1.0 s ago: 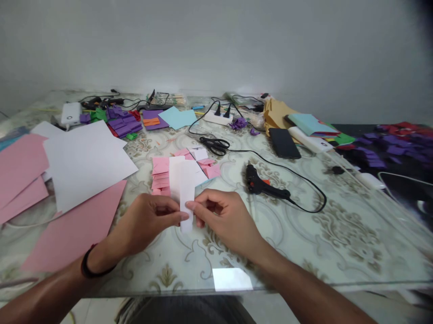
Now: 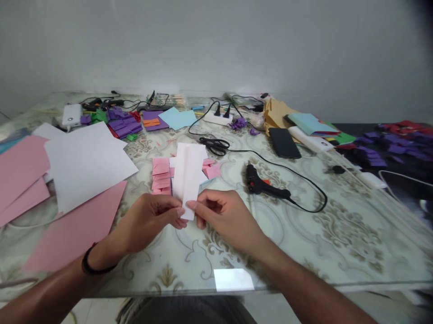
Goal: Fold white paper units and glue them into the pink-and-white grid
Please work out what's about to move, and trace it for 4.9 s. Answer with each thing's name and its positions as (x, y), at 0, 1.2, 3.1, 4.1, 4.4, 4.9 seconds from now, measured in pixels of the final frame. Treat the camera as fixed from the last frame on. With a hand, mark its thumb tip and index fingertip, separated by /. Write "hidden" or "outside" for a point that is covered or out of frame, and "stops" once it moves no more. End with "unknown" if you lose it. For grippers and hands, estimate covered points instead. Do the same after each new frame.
folded white paper strip: (189, 178) (189, 218) (196, 196) (196, 200) (189, 212) (188, 207)
left hand: (185, 209)/(186, 222) (184, 219)/(189, 222) (162, 208)/(184, 204) (185, 212)/(180, 219) (186, 212)/(191, 215) (185, 214)/(185, 219)
right hand: (186, 203)/(198, 219) (193, 218)/(194, 224) (209, 194)/(199, 205) (188, 203)/(190, 209) (185, 213)/(188, 219) (187, 211)/(189, 215)

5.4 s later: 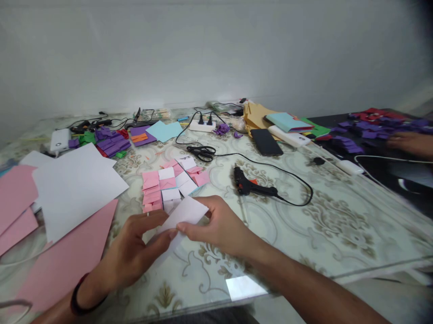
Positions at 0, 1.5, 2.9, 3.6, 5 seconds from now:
folded white paper strip: (179, 221) (160, 201) (171, 228) (174, 206) (176, 238)
left hand: (175, 229)/(170, 243) (162, 204)/(166, 208) (164, 221)/(171, 211) (169, 215)/(165, 217) (181, 226)/(182, 237)
right hand: (176, 232)/(182, 227) (175, 222)/(179, 224) (185, 231)/(184, 230) (183, 203)/(190, 200) (172, 215)/(185, 218)

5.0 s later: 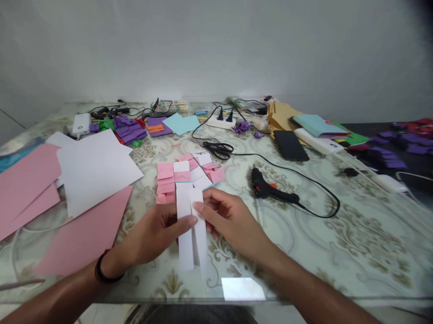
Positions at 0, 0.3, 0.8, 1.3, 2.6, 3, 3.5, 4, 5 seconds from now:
folded white paper strip: (191, 229) (193, 234) (191, 237) (191, 235) (187, 219) (182, 214) (179, 207) (175, 200) (192, 240)
left hand: (197, 219)/(196, 229) (195, 215)/(194, 224) (196, 218)/(205, 225) (189, 210)/(191, 202) (187, 205)/(186, 209) (187, 203)/(185, 214) (183, 197)/(182, 204) (180, 196)/(180, 201) (199, 234)/(198, 242)
right hand: (189, 207)/(201, 212) (190, 205)/(199, 214) (191, 207)/(201, 214) (190, 208)/(202, 223) (187, 209)/(188, 221) (187, 209)/(191, 224) (187, 211)/(199, 229) (187, 213)/(189, 221) (191, 208)/(207, 221)

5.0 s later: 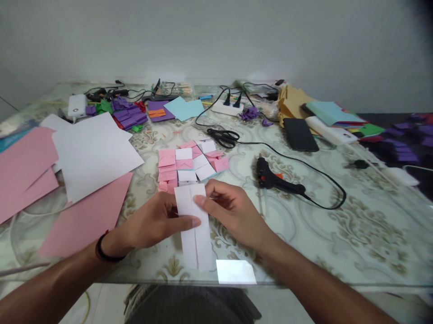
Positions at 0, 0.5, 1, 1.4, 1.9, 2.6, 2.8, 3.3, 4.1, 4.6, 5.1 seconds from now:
folded white paper strip: (194, 228) (196, 231) (194, 226) (193, 227) (184, 214) (189, 214) (189, 207) (188, 202) (183, 198) (189, 207) (192, 209)
left hand: (202, 222)/(200, 230) (204, 226)/(201, 234) (202, 218)/(197, 231) (192, 196)/(189, 209) (175, 177)/(175, 190) (191, 202)/(188, 207) (185, 194)/(180, 201) (182, 191)/(179, 197) (171, 184)/(171, 189) (187, 198)/(191, 200) (187, 203)/(190, 208)
right hand: (195, 196)/(211, 209) (198, 191)/(207, 210) (201, 190)/(215, 212) (195, 197)/(210, 215) (190, 204)/(204, 220) (194, 201)/(196, 206) (202, 195)/(207, 202) (212, 181)/(212, 182) (222, 187)/(223, 192) (198, 197)/(198, 201) (199, 202)/(198, 208)

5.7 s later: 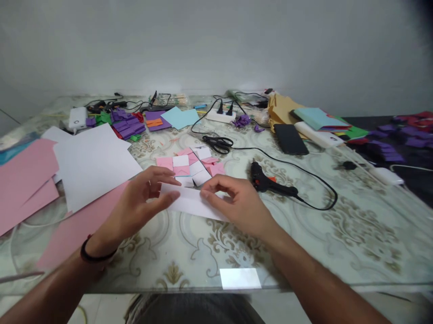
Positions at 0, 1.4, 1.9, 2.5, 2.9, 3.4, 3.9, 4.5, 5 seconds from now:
folded white paper strip: (194, 202) (186, 217) (191, 207) (203, 181) (203, 182) (200, 185) (213, 180) (187, 196) (185, 190)
right hand: (202, 192)/(202, 196) (186, 212)/(196, 209) (199, 202)/(212, 205) (232, 167)/(242, 171) (192, 197)/(200, 201) (251, 154)/(260, 162) (202, 191)/(206, 198) (188, 213)/(194, 219) (185, 208)/(184, 202)

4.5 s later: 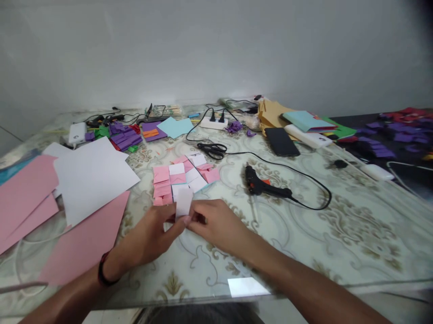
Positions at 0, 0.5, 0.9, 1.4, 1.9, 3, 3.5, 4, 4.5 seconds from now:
folded white paper strip: (183, 203) (180, 198) (176, 203) (172, 213) (170, 204) (176, 212) (179, 219) stops
left hand: (187, 217)/(182, 228) (180, 203)/(185, 212) (179, 202)/(181, 212) (179, 205)/(183, 205) (180, 206)/(180, 211) (174, 202)/(171, 189) (184, 213)/(183, 216) (184, 211)/(182, 219) (184, 214)/(183, 221)
right hand: (185, 220)/(191, 226) (181, 216)/(181, 209) (181, 217)/(173, 205) (186, 234)/(170, 234) (183, 218)/(190, 224) (188, 209)/(195, 219) (185, 214)/(193, 219) (184, 210)/(199, 221) (187, 210)/(192, 218)

